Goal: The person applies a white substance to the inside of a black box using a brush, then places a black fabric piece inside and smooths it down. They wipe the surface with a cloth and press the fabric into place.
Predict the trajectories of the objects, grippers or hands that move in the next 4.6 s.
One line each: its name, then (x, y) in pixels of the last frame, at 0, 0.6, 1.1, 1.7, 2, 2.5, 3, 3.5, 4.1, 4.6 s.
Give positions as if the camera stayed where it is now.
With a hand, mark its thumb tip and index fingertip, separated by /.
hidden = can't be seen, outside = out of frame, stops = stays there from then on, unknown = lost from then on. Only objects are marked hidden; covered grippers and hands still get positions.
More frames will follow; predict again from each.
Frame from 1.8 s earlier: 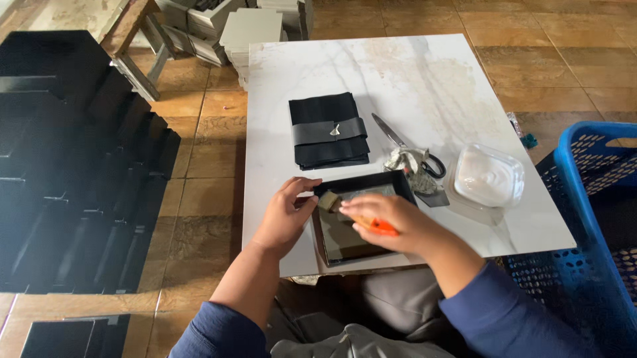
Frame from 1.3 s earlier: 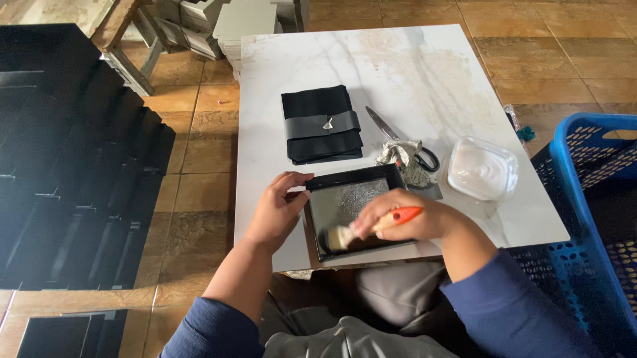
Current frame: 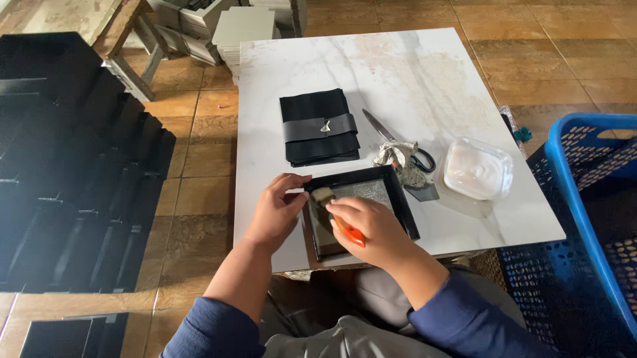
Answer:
shallow black box: (359, 213) (356, 215) (356, 216) (358, 215) (359, 215) (356, 217) (356, 215) (357, 215) (350, 224) (352, 224)
orange-handled paintbrush: (338, 218) (377, 230) (366, 209) (374, 192) (342, 226) (361, 243) (362, 224) (387, 236) (385, 252) (393, 212)
right hand: (333, 223)/(328, 214) (369, 240)/(364, 235) (354, 210)/(350, 210) (365, 182)/(367, 189) (338, 229)/(335, 226) (352, 250)/(346, 247) (352, 232)/(345, 228) (378, 250)/(371, 246) (370, 255)/(373, 262) (379, 200)/(380, 206)

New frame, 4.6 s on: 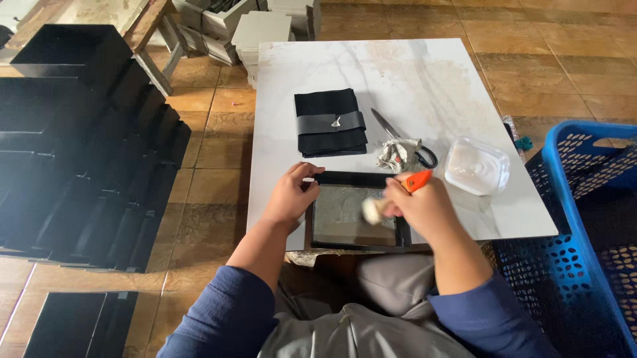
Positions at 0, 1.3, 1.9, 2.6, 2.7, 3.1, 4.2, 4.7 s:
shallow black box: (357, 210) (346, 205) (343, 211) stops
orange-handled paintbrush: (396, 196) (469, 184) stops
left hand: (314, 183)/(321, 171) (294, 174)/(298, 175) (297, 168)/(303, 159) (292, 141)/(290, 137) (292, 124)/(286, 116) (301, 124)/(295, 114) (287, 116)/(304, 113) (282, 126)/(289, 118)
right hand: (384, 185)/(384, 191) (486, 193)/(476, 200) (353, 151)/(352, 148) (353, 144)/(353, 141) (350, 146)/(353, 143) (349, 140)/(353, 141) (360, 127)/(358, 122) (355, 140)/(355, 133)

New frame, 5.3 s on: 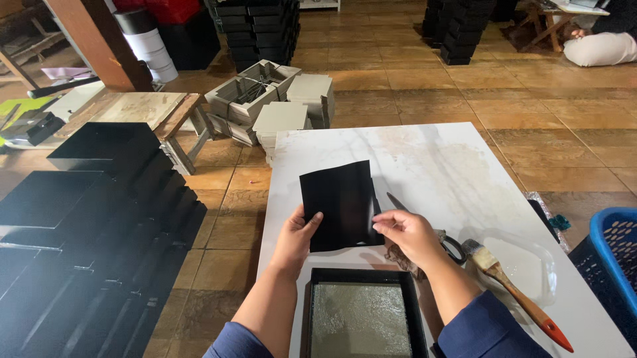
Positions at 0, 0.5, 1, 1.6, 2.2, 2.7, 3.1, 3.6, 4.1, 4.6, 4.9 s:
black fabric liner sheet: (340, 206) (354, 204) (357, 202) (356, 200) (354, 202) (356, 200) (355, 200) (354, 200) (353, 201) (340, 209) (345, 200)
left hand: (321, 211)/(323, 200) (327, 215)/(325, 208) (323, 216)/(320, 213) (322, 215)/(320, 215) (320, 217)/(320, 215) (321, 215)/(319, 213) (319, 216)/(318, 213) (318, 216)/(317, 214) (317, 217)/(316, 214) (326, 218)/(325, 213) (341, 223)/(336, 213)
right hand: (376, 229)/(375, 220) (387, 219)/(387, 217) (393, 212)/(394, 209) (395, 210)/(395, 210) (395, 212)/(395, 212) (393, 209)/(394, 209) (391, 209)/(392, 211) (391, 210)/(391, 211) (390, 212)/(390, 211) (387, 210)/(386, 208) (381, 230)/(387, 233)

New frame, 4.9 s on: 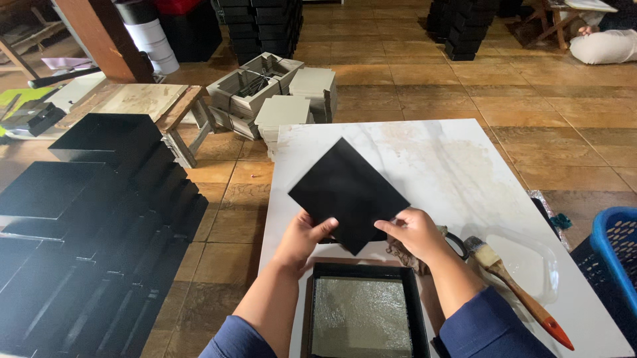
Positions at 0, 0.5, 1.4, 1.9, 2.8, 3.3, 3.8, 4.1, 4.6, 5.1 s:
black fabric liner sheet: (348, 195) (362, 204) (370, 324) (365, 317) stops
left hand: (343, 218)/(339, 208) (307, 213)/(305, 191) (309, 328)/(310, 293) (309, 329)/(310, 294) (308, 327)/(308, 298) (308, 325)/(308, 298) (311, 327)/(309, 298) (310, 327)/(309, 300) (311, 324)/(308, 297) (321, 325)/(310, 292)
right hand: (384, 226)/(390, 229) (404, 200)/(410, 203) (421, 322)/(415, 300) (410, 313)/(401, 290) (404, 316)/(395, 294) outside/(339, 344) (326, 355)/(344, 350) (334, 306)/(331, 291) outside outside/(370, 352)

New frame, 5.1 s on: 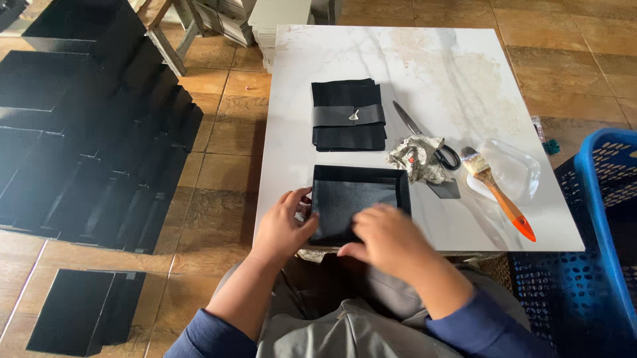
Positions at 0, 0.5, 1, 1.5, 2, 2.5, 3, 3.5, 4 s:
crumpled stained cloth: (418, 158) (418, 158) (418, 158) (418, 158) (418, 158) (418, 158) (410, 154) (327, 211) (322, 199)
left hand: (319, 216)/(310, 190) (313, 214)/(309, 183) (317, 218)/(307, 183) (315, 223)/(317, 183) (317, 203)/(315, 167) (335, 186)/(329, 172) (316, 193)/(293, 173) (313, 187)/(321, 174) (314, 185)/(323, 178)
right hand: (341, 253)/(361, 238) (400, 202)/(409, 210) (384, 211)/(402, 202) (338, 224)/(347, 216) (373, 190)/(377, 184) (377, 191)/(387, 173) (419, 155)/(415, 145) (345, 222)/(332, 224) (330, 215)/(325, 219)

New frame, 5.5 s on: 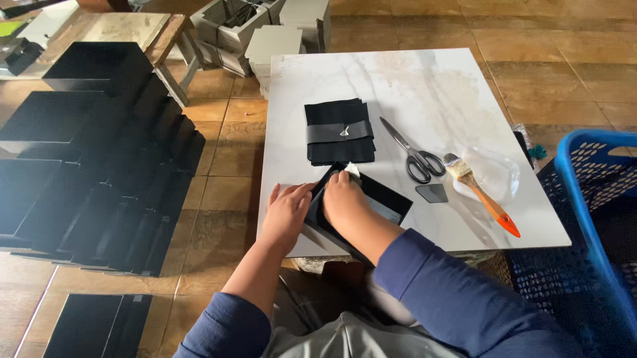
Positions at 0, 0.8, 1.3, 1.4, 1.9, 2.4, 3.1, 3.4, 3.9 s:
black fabric liner sheet: (359, 217) (353, 212) (352, 210) (354, 212) (350, 213) (348, 210) (356, 208) (347, 205) (365, 215)
crumpled stained cloth: (351, 173) (350, 174) (366, 241) (370, 244) (358, 187) (359, 187) (344, 193) (370, 190) (357, 225)
left hand: (309, 192)/(317, 188) (312, 197)/(321, 189) (310, 195)/(319, 176) (313, 195)/(324, 178) (311, 198)/(325, 178) (310, 197)/(322, 179) (309, 197)/(320, 182) (311, 196)/(320, 181) (319, 230)/(336, 211)
right hand: (331, 195)/(337, 191) (337, 194)/(341, 200) (387, 234)/(381, 245) (384, 238)/(377, 249) (365, 200)/(366, 200) (366, 204)/(366, 205) (356, 211)/(346, 211) (363, 207)/(362, 205) (391, 185)/(397, 162)

